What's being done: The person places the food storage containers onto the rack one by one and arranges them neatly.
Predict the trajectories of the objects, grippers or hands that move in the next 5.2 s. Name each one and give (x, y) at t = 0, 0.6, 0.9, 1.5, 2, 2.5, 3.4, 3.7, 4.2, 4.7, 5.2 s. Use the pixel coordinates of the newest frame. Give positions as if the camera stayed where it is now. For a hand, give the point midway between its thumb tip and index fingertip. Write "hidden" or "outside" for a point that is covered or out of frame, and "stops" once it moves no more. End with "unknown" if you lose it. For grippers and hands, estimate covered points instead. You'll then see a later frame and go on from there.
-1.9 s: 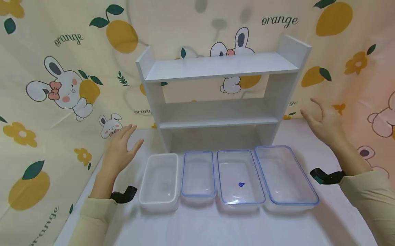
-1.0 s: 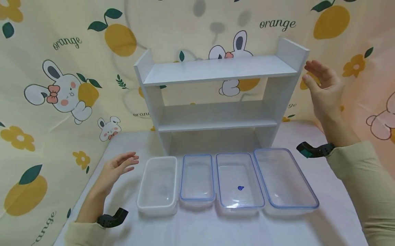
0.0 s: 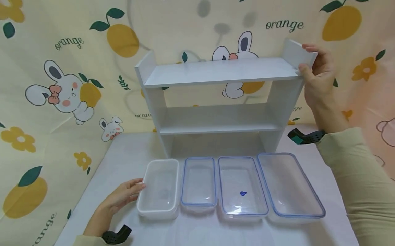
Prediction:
clear food container with white lid: (159, 188) (159, 188) (159, 188) (158, 183) (155, 175) (154, 169) (170, 153) (174, 147) (182, 137) (192, 124) (197, 108)
left hand: (149, 182) (151, 188) (151, 188) (149, 183) (145, 175) (142, 169) (157, 153) (161, 149) (166, 137) (173, 122) (174, 106)

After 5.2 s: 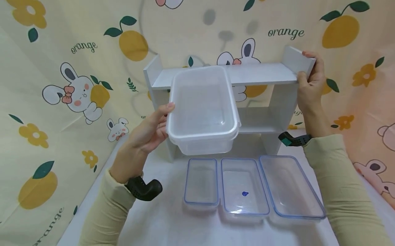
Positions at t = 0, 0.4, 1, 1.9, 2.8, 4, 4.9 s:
clear food container with white lid: (203, 108) (209, 100) (216, 82) (214, 73) (219, 67) (230, 63) (235, 63)
left hand: (181, 106) (186, 94) (190, 78) (191, 68) (196, 60) (208, 58) (224, 62)

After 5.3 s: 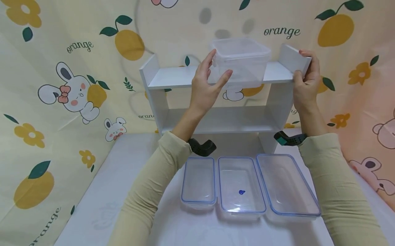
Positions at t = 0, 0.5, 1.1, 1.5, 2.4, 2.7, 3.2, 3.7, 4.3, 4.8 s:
clear food container with white lid: (240, 62) (255, 62) (267, 61) stops
left hand: (227, 61) (241, 60) (252, 58) (251, 62) (247, 94) (238, 107) (225, 130) (206, 142) (188, 156) (181, 164)

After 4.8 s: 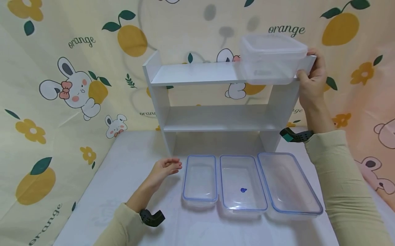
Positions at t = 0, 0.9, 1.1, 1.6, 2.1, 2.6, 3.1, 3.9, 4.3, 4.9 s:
small clear container with blue-rimmed lid: (201, 181) (201, 181) (201, 181) (201, 180) (200, 180) (198, 176) (196, 173) (191, 162) (191, 161) (192, 155)
left hand: (183, 162) (190, 174) (191, 176) (193, 180) (190, 179) (189, 177) (186, 173) (180, 164) (181, 162) (180, 155)

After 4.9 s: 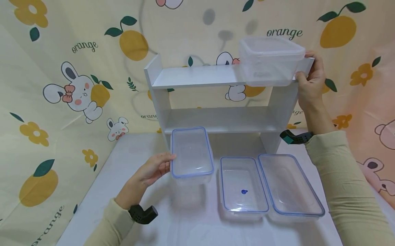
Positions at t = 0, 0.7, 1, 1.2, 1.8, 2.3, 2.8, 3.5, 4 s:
small clear container with blue-rimmed lid: (192, 156) (194, 147) (196, 143) (197, 141) (197, 132) (198, 127) (197, 120) (197, 108) (196, 95)
left hand: (181, 156) (182, 146) (183, 142) (184, 139) (183, 130) (182, 124) (180, 117) (178, 103) (176, 89)

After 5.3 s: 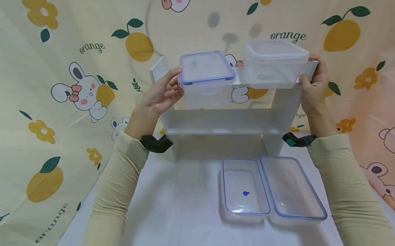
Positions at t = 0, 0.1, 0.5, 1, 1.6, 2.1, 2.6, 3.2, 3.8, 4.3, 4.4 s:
small clear container with blue-rimmed lid: (207, 79) (207, 78) (210, 77) (211, 75) (208, 70) (205, 67) stops
left hand: (187, 70) (187, 69) (189, 68) (191, 64) (191, 63) (190, 60) (188, 59) (183, 69) (177, 82) (184, 96) (185, 100)

